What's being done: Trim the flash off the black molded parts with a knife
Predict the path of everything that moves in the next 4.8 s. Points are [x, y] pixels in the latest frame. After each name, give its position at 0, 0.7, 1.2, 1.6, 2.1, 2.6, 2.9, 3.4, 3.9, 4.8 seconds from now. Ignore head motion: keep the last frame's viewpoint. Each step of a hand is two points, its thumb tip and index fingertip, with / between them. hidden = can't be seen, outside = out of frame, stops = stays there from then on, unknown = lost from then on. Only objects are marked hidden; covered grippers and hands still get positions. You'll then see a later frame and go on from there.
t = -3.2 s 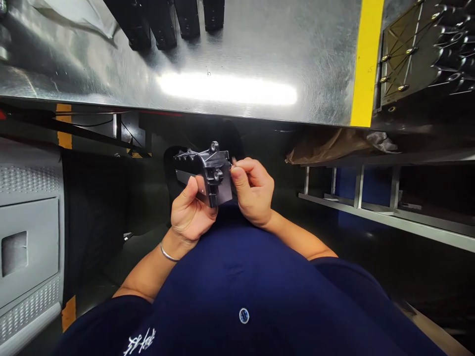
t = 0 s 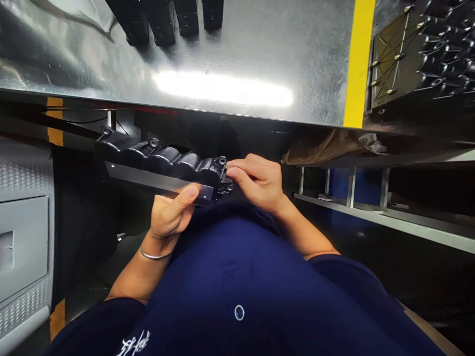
black molded plastic housing: hidden [170, 167] [172, 168] [198, 174] [201, 175] [206, 179] [207, 178] [226, 171] [219, 201] [218, 211]
slim metal trimming knife: [229, 167] [236, 170] [259, 182] [268, 164] [270, 166] [270, 166] [267, 172] [264, 179] [262, 174] hidden
right hand: [229, 168]/[225, 168] [239, 172]/[235, 177] [230, 180]/[237, 189] [235, 208]/[246, 176] [234, 204]/[252, 186] [234, 208]/[253, 189] [234, 208]/[234, 186] [227, 191]/[228, 161] [235, 175]/[227, 170] [234, 195]/[228, 194]

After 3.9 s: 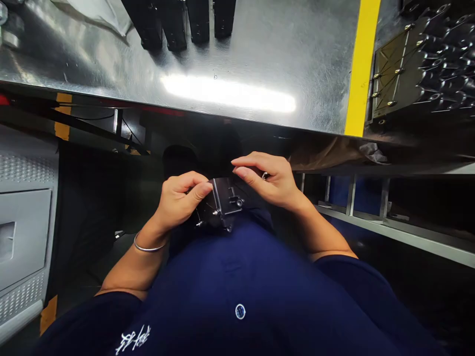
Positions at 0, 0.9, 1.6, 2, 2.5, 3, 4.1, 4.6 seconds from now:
black molded plastic housing: [220, 201] [220, 210] [221, 203] [216, 205] [218, 207] [219, 208] [222, 204] [224, 199]
slim metal trimming knife: [264, 176] hidden [252, 174] [236, 191] [237, 194] [238, 185] [239, 199] [238, 190]
left hand: [215, 181]/[210, 191] [226, 187]/[211, 201] [218, 180]/[209, 193] [212, 182]/[206, 195] [214, 184]/[206, 197] [218, 186]/[207, 199] [217, 180]/[206, 194] [219, 178]/[208, 191]
right hand: [238, 175]/[230, 171] [236, 195]/[230, 194] [250, 177]/[234, 177] [239, 192]/[223, 182] [239, 197]/[222, 184] [239, 185]/[226, 182] [242, 191]/[243, 204] [241, 188]/[238, 197]

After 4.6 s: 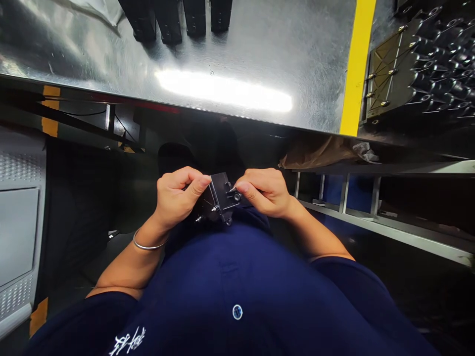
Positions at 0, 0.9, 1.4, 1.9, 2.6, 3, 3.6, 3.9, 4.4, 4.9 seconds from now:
black molded plastic housing: [220, 198] [222, 200] [221, 190] [222, 190] [220, 189] [210, 187] [213, 187] [214, 185] [214, 185] [217, 181]
slim metal trimming knife: [235, 189] [242, 195] [243, 182] [243, 181] [241, 182] [240, 158] [233, 175] [234, 167] [234, 170] [236, 173]
left hand: [215, 176]/[204, 190] [221, 179]/[209, 192] [217, 167]/[207, 185] [217, 166]/[205, 186] [216, 162]/[204, 182] [206, 145]/[207, 165] [208, 151]/[207, 172] [206, 148]/[203, 173] [206, 150]/[205, 173] [204, 153]/[205, 171]
right hand: [238, 186]/[234, 196] [229, 218]/[249, 203] [229, 200]/[244, 190] [230, 198]/[240, 186] [232, 198]/[245, 196] [244, 161]/[240, 166] [236, 174]/[234, 183] [242, 170]/[237, 170] [239, 171]/[235, 174] [241, 177]/[237, 184]

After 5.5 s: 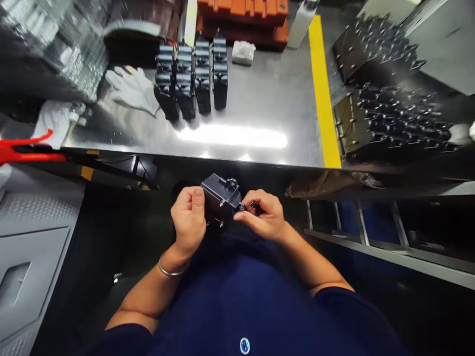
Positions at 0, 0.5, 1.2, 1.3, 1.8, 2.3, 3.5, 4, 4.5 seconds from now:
black molded plastic housing: [221, 197] [206, 195] [201, 200] [201, 199] [200, 198] [208, 204] [215, 208] [209, 205] [261, 99]
slim metal trimming knife: [255, 206] [243, 195] [227, 195] [225, 198] [249, 207] [261, 195] [265, 199] [263, 201] hidden
left hand: [202, 190]/[207, 197] [214, 203]/[213, 195] [213, 207]/[213, 211] [213, 206]/[213, 212] [217, 204]/[213, 217] [217, 216]/[215, 219] [220, 215]/[222, 217] [204, 208]/[210, 206] [205, 183]/[211, 177]
right hand: [236, 216]/[243, 212] [230, 196]/[230, 201] [230, 198]/[224, 205] [227, 201]/[220, 205] [229, 196]/[221, 194] [245, 192]/[235, 182] [243, 189]/[240, 196] [237, 205]/[233, 192] [265, 108]/[271, 107]

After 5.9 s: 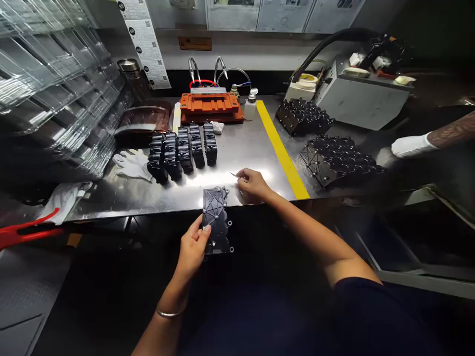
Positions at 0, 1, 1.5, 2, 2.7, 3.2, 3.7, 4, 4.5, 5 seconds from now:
black molded plastic housing: [216, 221] [218, 224] [217, 224] [218, 223] [218, 223] [219, 223] [220, 222] [221, 252] [185, 230] [189, 248]
slim metal trimming knife: [241, 178] [251, 191] [252, 198] [254, 207] [254, 211] [254, 216] [251, 217] [246, 223] [238, 234] [206, 265]
left hand: [213, 223]/[210, 212] [210, 229]/[206, 217] [209, 230]/[207, 217] [210, 230]/[206, 217] [210, 230]/[205, 217] [210, 230]/[207, 216] [211, 233]/[209, 217] [193, 259]/[196, 239] [196, 246]/[191, 241] [180, 253]/[176, 244]
right hand: [239, 180]/[235, 176] [226, 190]/[233, 195] [227, 206]/[237, 209] [229, 208]/[236, 211] [232, 209]/[236, 214] [230, 213]/[234, 218] [228, 212]/[231, 217] [228, 235]/[235, 233] [231, 218]/[229, 218] [198, 267]/[196, 266]

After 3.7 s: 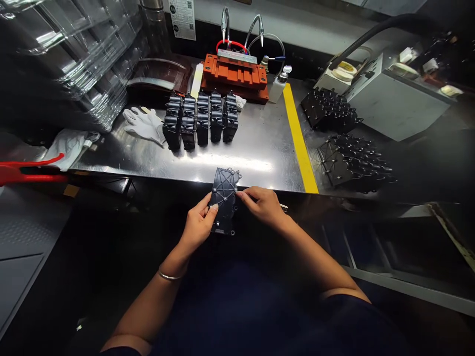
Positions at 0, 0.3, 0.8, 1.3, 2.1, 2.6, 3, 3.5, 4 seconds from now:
black molded plastic housing: [224, 201] [223, 229] [190, 204] [194, 221] [195, 235] [183, 200] [158, 226] [138, 233] hidden
slim metal trimming knife: [262, 200] [257, 205] [247, 213] [216, 235] [237, 208] [231, 214] [210, 222] [231, 206] [230, 222]
left hand: [221, 208]/[219, 193] [203, 228]/[207, 210] [204, 217]/[199, 212] [192, 220]/[187, 211] [190, 223]/[185, 218] [185, 200]/[191, 194] [193, 214]/[157, 203] [186, 216]/[153, 200] unknown
right hand: [240, 191]/[241, 197] [240, 212]/[244, 212] [245, 197]/[239, 197] [209, 235]/[206, 234] [232, 208]/[230, 208] [214, 212]/[219, 194] [205, 222]/[203, 220] [228, 210]/[226, 210] [226, 226]/[221, 222]

